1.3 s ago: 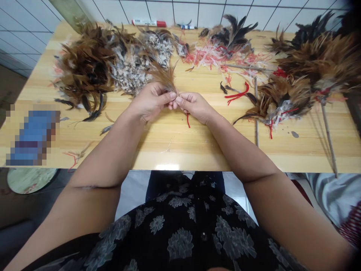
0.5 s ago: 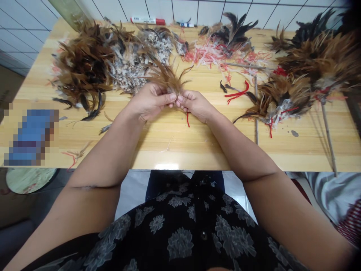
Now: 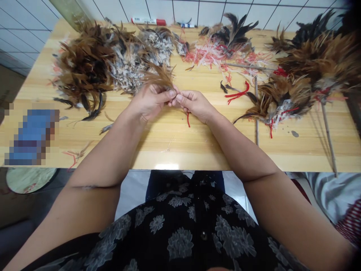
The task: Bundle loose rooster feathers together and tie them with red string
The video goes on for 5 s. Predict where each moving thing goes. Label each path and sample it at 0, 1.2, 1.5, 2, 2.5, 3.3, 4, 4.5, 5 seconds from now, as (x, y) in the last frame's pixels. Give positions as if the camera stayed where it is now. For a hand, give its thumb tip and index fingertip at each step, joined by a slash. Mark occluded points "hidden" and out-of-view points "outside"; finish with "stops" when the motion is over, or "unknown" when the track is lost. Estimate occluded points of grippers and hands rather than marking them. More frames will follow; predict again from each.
small bundle of brown feathers: (163, 78) (195, 57) (196, 57) (196, 60) (191, 60) (178, 75) (179, 74) (187, 65) (185, 67)
short red string: (188, 120) (188, 120) (189, 115) (183, 110) stops
left hand: (182, 91)/(174, 94) (182, 95)/(175, 92) (189, 115)/(186, 111) (173, 99)/(169, 98) (154, 85)/(152, 81) (183, 79)/(166, 83) (179, 79)/(165, 79) (156, 71)/(147, 71) (163, 67)/(151, 70)
right hand: (165, 92)/(173, 104) (182, 74)/(196, 88) (185, 71)/(198, 87) (189, 73)/(199, 86) (189, 75)/(195, 86) (175, 83)/(180, 96) (174, 89)/(179, 98) (184, 79)/(188, 89) unknown

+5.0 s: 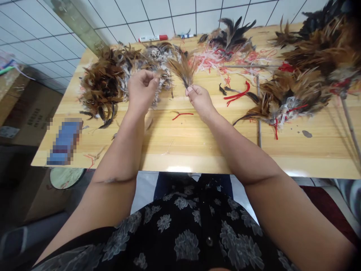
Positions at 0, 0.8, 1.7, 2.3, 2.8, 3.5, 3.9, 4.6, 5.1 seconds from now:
small bundle of brown feathers: (183, 75) (179, 79) (181, 79) (175, 82) (177, 81) (172, 85) (169, 84) (189, 73) (189, 76)
short red string: (183, 114) (183, 114) (183, 114) (183, 114) (183, 114) (183, 114) (183, 114) (183, 114) (184, 106)
left hand: (164, 77)/(154, 81) (184, 89)/(172, 91) (185, 89)/(173, 93) (187, 91)/(173, 95) (188, 91)/(176, 95) (185, 89)/(176, 96) (183, 93)/(173, 98) (179, 102)/(173, 100) (180, 110)/(177, 108)

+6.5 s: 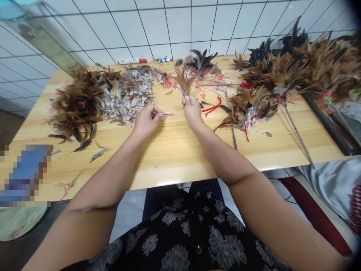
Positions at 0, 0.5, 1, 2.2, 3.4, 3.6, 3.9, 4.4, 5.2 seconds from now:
small bundle of brown feathers: (191, 84) (203, 78) (197, 77) (175, 84) (167, 92) (166, 93) (167, 114) (169, 89) (169, 91)
short red string: (167, 114) (182, 120) (182, 120) (182, 120) hidden hidden hidden hidden hidden
thin pale pink string: hidden hidden (174, 82) (170, 106) (172, 109) (177, 109) (169, 114) (170, 105) (171, 107)
left hand: (162, 115)/(161, 115) (169, 88)/(171, 89) (171, 87)/(169, 83) (162, 106)/(161, 107) (175, 108)/(166, 109) (176, 111)/(171, 113) (165, 109)/(162, 110) (172, 106)/(163, 109) (171, 106)/(166, 102)

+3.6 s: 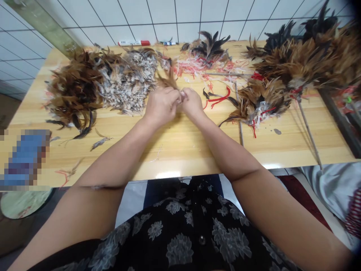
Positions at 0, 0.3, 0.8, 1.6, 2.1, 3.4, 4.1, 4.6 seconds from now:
small bundle of brown feathers: (170, 81) (170, 105) (174, 77) (173, 79) (171, 78) (175, 79) (176, 76) (174, 76)
thin pale pink string: (182, 99) (173, 104) (174, 95) (175, 97) (175, 98) (177, 94) (176, 98) (174, 98)
left hand: (181, 102)/(174, 104) (169, 99)/(166, 100) (176, 96)/(167, 99) (175, 96)/(169, 92) (177, 98)/(174, 96) (176, 85)/(170, 88) (175, 91)/(174, 88) (175, 87)/(170, 85)
right hand: (177, 94)/(178, 100) (175, 105)/(176, 108) (174, 98)/(179, 97) (171, 102)/(177, 97) (169, 100)/(172, 97) (171, 96)/(176, 95) (172, 96)/(177, 95) (171, 97)/(180, 98)

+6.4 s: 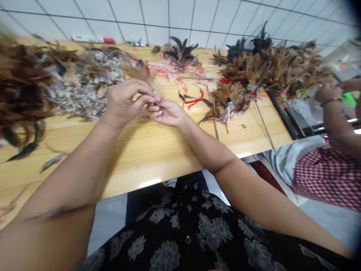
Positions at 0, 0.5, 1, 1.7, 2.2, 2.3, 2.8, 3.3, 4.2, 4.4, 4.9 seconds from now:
small bundle of brown feathers: (144, 76) (150, 80) (150, 80) (151, 77) (145, 76) (146, 76) (146, 78) (147, 78) (148, 77) (148, 78) (149, 80)
right hand: (148, 98)/(154, 97) (169, 75)/(163, 89) (161, 83)/(166, 96) (150, 98)/(153, 98) (148, 99)/(156, 99) (149, 98)/(154, 98) (148, 97)/(153, 97) (149, 98)/(153, 97) (148, 99)/(154, 98) (147, 98)/(154, 99) (146, 99)/(151, 100)

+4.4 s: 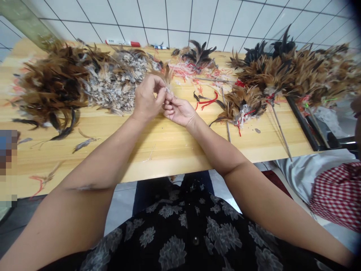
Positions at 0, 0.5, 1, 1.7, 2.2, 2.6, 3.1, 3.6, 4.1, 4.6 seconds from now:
small bundle of brown feathers: (167, 78) (168, 80) (171, 86) (170, 84) (162, 85) (167, 87) (168, 96) (167, 98) (171, 100) (170, 101)
thin pale pink string: (168, 91) (168, 93) (167, 96) (166, 95) (165, 92) (166, 97) (169, 97) (167, 101) (169, 103) (169, 105)
left hand: (170, 88)/(160, 88) (169, 88)/(160, 90) (172, 90)/(158, 91) (171, 89)/(159, 92) (167, 88)/(152, 88) (175, 93)/(160, 93) (176, 96)/(162, 95) (168, 93)/(156, 92) (172, 100)/(161, 97) (167, 102)/(168, 101)
right hand: (163, 97)/(170, 97) (163, 98)/(168, 99) (162, 99)/(165, 102) (152, 89)/(162, 102) (170, 90)/(167, 91) (168, 94)/(164, 95) (170, 97)/(166, 97) (177, 101)/(171, 103) (175, 101)/(173, 103) (174, 103)/(172, 103)

